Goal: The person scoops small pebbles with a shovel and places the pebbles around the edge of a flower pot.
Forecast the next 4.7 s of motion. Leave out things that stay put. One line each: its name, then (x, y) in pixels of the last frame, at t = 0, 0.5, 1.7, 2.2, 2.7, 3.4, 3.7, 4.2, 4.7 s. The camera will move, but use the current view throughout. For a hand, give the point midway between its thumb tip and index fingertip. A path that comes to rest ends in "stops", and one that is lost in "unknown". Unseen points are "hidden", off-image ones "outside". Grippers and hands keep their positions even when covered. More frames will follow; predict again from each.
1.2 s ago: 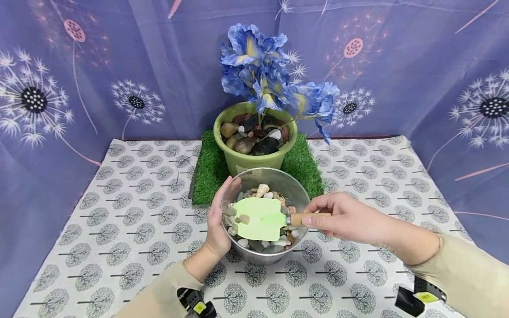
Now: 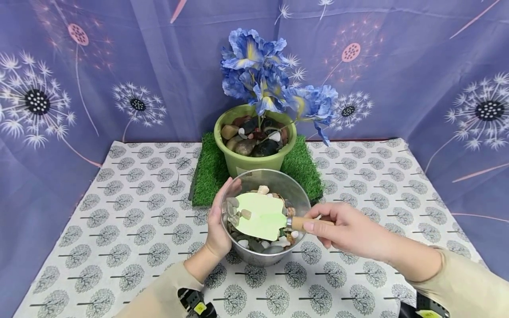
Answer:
green garden shovel with wooden handle: (271, 218) (273, 202) (263, 165) (255, 153) (250, 142) (243, 134) (242, 127) (245, 120) (247, 129)
scoop of gray and brown pebbles: (237, 211) (241, 193) (233, 154) (228, 139) (227, 129) (222, 122) (224, 113) hidden hidden
right hand: (308, 229) (308, 213) (294, 178) (282, 166) (273, 155) (260, 149) (255, 142) (259, 135) (269, 145)

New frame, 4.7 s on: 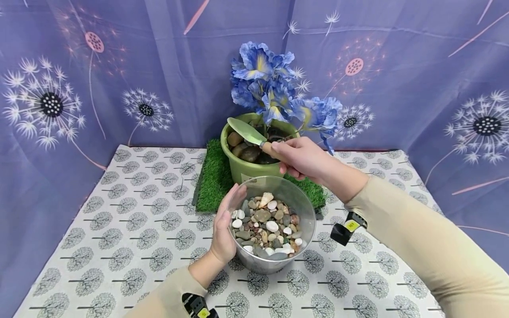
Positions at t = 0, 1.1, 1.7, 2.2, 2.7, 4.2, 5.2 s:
green garden shovel with wooden handle: (254, 136) (269, 171) (272, 184) (281, 195) (293, 213) (295, 227) (287, 216)
right hand: (274, 152) (303, 180) (306, 191) (311, 196) (316, 216) (323, 244) (309, 231)

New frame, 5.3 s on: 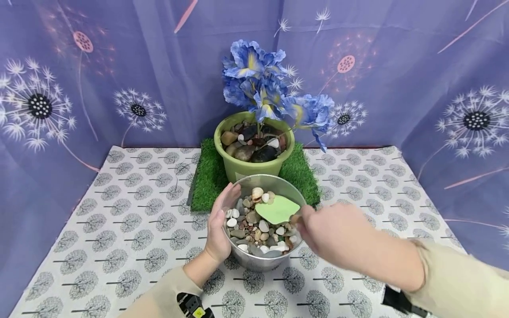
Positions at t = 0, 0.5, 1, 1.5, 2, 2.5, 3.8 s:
green garden shovel with wooden handle: (282, 210) (266, 209) (264, 210) (264, 212) (264, 216) (266, 215) (262, 218)
scoop of cream and red-striped pebbles: (262, 195) (241, 199) (239, 200) (235, 205) stops
right hand: (300, 222) (295, 221) (288, 218) (289, 218) (291, 224) (291, 220) (289, 228)

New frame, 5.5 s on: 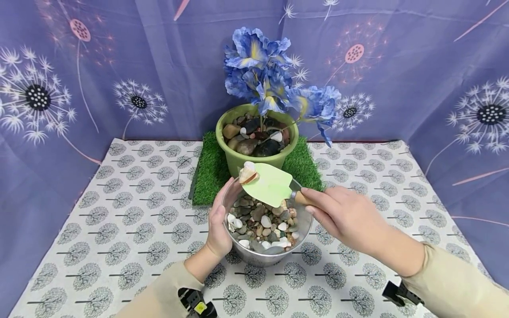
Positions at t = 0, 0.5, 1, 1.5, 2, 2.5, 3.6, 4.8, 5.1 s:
green garden shovel with wooden handle: (275, 187) (281, 180) (297, 168) (301, 160) (284, 152) (280, 139) (285, 132) (289, 124) (287, 135)
scoop of cream and red-striped pebbles: (249, 173) (256, 165) (273, 152) (277, 144) (262, 135) (260, 122) (269, 114) stops
right hand: (308, 201) (314, 193) (327, 183) (329, 175) (311, 165) (304, 154) (305, 144) (312, 136) (315, 147)

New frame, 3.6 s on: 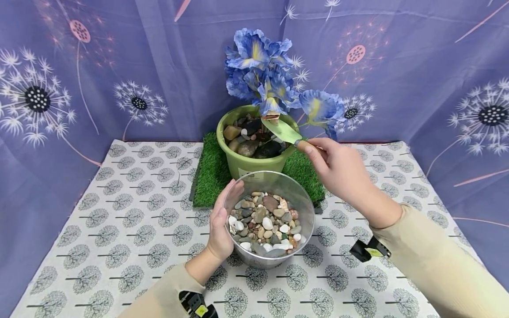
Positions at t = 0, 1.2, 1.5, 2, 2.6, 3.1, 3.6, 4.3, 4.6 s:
green garden shovel with wooden handle: (286, 133) (291, 125) (289, 137) (288, 153) (285, 171) (282, 187) (283, 189) (292, 186) (287, 196)
right hand: (307, 145) (315, 138) (317, 149) (319, 165) (319, 179) (316, 192) (315, 192) (317, 187) (314, 207)

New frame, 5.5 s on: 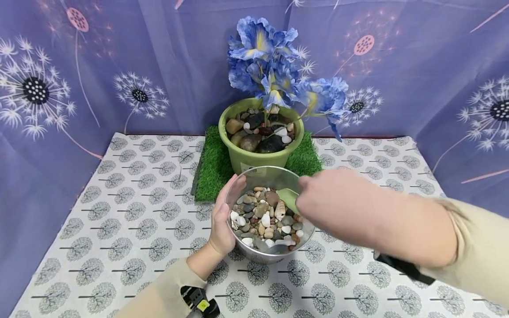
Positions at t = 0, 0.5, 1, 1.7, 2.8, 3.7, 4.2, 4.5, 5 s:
green garden shovel with wooden handle: (291, 201) (296, 218) (294, 217) (284, 229) (287, 210) (288, 170) (284, 151) (281, 146) (273, 141)
scoop of gray, white and tan pebbles: hidden hidden hidden (258, 234) (260, 205) (262, 158) (261, 140) (259, 133) (251, 129)
right hand: (320, 212) (315, 212) (318, 212) (311, 228) (329, 212) (324, 177) (316, 157) (311, 151) (301, 146)

